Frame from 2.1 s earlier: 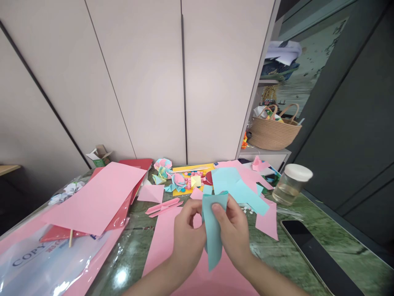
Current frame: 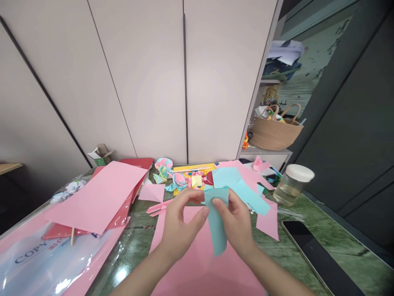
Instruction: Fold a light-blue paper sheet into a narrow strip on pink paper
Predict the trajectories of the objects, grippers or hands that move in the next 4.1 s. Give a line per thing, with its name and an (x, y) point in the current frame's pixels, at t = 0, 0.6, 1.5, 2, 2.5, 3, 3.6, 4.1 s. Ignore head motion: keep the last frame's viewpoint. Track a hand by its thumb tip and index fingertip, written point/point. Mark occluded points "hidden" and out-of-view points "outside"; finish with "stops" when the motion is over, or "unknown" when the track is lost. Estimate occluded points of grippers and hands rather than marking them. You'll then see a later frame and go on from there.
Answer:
light-blue paper sheet: (217, 220) (215, 221) (215, 228) (215, 225) (215, 227) (218, 233) (212, 224) (214, 222)
left hand: (207, 207)/(209, 201) (204, 204)/(203, 206) (202, 202)/(203, 207) (203, 203)/(204, 208) (203, 201)/(203, 205) (203, 202)/(204, 206) (198, 195)/(197, 198) (202, 202)/(204, 195)
right hand: (214, 196)/(214, 202) (212, 204)/(217, 214) (219, 197)/(220, 204) (221, 195)/(223, 205) (221, 195)/(223, 204) (219, 195)/(223, 205) (209, 198)/(211, 205) (212, 195)/(214, 205)

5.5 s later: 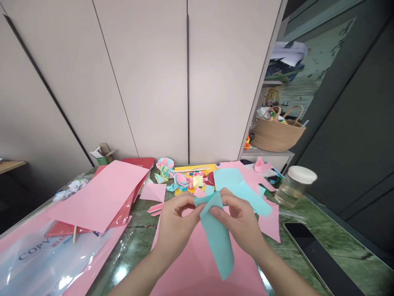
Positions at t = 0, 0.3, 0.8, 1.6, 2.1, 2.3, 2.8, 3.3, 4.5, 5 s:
light-blue paper sheet: (217, 232) (217, 232) (212, 226) (205, 230) (205, 230) (207, 230) (208, 222) (215, 224) (210, 237) (210, 238)
left hand: (208, 206)/(204, 214) (207, 207)/(202, 214) (204, 202)/(201, 210) (208, 206)/(204, 212) (207, 209)/(203, 212) (208, 210)/(206, 209) (205, 202)/(203, 203) (208, 205)/(203, 208) (209, 214)/(205, 217) (213, 215)/(206, 219)
right hand: (209, 206)/(213, 216) (209, 208)/(213, 218) (208, 211)/(210, 211) (210, 207)/(211, 210) (211, 208)/(211, 211) (211, 209)/(211, 211) (214, 230)/(216, 190) (224, 202)/(237, 218) (213, 210)/(215, 217) (215, 206)/(219, 218)

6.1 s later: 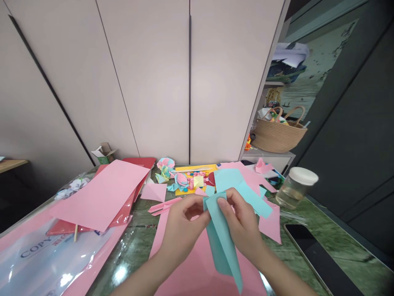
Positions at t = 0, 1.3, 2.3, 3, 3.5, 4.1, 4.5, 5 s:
light-blue paper sheet: (222, 237) (228, 226) (230, 227) (229, 227) (229, 228) (229, 230) (228, 227) (227, 227)
left hand: (213, 211)/(215, 210) (218, 219)/(225, 212) (219, 217)/(223, 212) (219, 219)/(224, 215) (218, 217)/(223, 216) (219, 213)/(218, 212) (218, 213)/(219, 211) (212, 208)/(215, 208)
right hand: (219, 199)/(222, 211) (229, 196)/(229, 203) (238, 204)/(234, 210) (238, 205)/(237, 216) (237, 203)/(236, 214) (217, 201)/(226, 211) (217, 202)/(227, 213) (215, 205)/(223, 213)

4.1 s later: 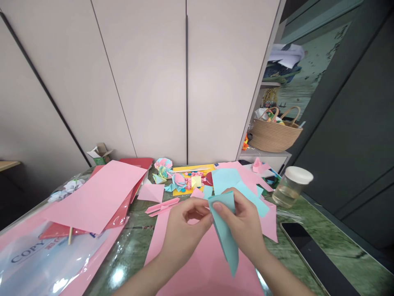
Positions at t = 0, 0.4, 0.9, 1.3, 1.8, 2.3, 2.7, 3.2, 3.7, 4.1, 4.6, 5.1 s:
light-blue paper sheet: (225, 230) (224, 227) (224, 227) (223, 228) (223, 226) (221, 221) (219, 214) (221, 213) (221, 213) (224, 212) (224, 212) (219, 213)
left hand: (215, 213)/(215, 212) (214, 213)/(215, 211) (208, 208)/(211, 208) (207, 211)/(212, 211) (206, 211)/(212, 213) (203, 210)/(209, 211) (204, 216)/(210, 215) (205, 218)/(212, 217) (203, 219)/(210, 218) (204, 216)/(213, 215) stops
right hand: (214, 201)/(223, 211) (213, 203)/(224, 213) (212, 205)/(220, 214) (213, 208)/(223, 216) (211, 209)/(219, 214) (210, 209)/(217, 218) (212, 213)/(213, 215) (212, 214)/(214, 214) (212, 215)/(215, 217) (212, 213)/(213, 214) stops

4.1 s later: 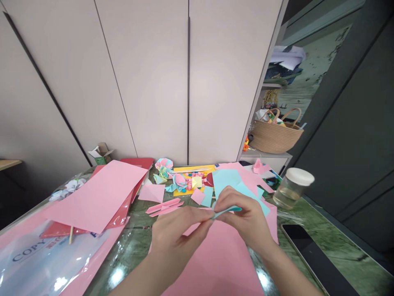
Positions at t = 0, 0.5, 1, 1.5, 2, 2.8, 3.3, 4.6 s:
light-blue paper sheet: (226, 212) (226, 213) (221, 214) (219, 234) (208, 241) stops
left hand: (206, 216)/(215, 215) (205, 218)/(218, 218) (203, 216)/(212, 217) (198, 226)/(193, 232) (191, 246)/(187, 256) (187, 253)/(192, 236) (187, 259)/(192, 251) (185, 254)/(191, 253)
right hand: (214, 214)/(215, 214) (214, 214)/(216, 215) (212, 212)/(215, 217) (221, 248)/(210, 235) (202, 267)/(195, 240) (201, 276)/(196, 246) (200, 282)/(195, 249) (213, 262)/(200, 253)

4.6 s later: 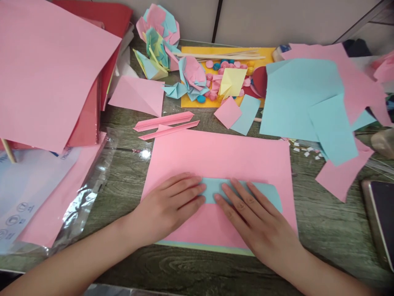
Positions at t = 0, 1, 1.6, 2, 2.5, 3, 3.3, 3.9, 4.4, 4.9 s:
left hand: (197, 206)/(207, 201) (194, 211)/(205, 204) (189, 207)/(200, 202) (203, 200)/(209, 190) (197, 195)/(212, 187) (199, 203)/(212, 193) (199, 200)/(204, 192) (198, 197)/(199, 194) (198, 206)/(220, 200) (198, 206)/(219, 202)
right hand: (239, 215)/(219, 198) (237, 220)/(219, 200) (232, 220)/(218, 200) (230, 220)/(218, 199) (257, 237)/(242, 205) (222, 213)/(223, 184) (206, 212)/(206, 181) (221, 213)/(239, 179) (238, 212)/(263, 181) (227, 231)/(232, 202)

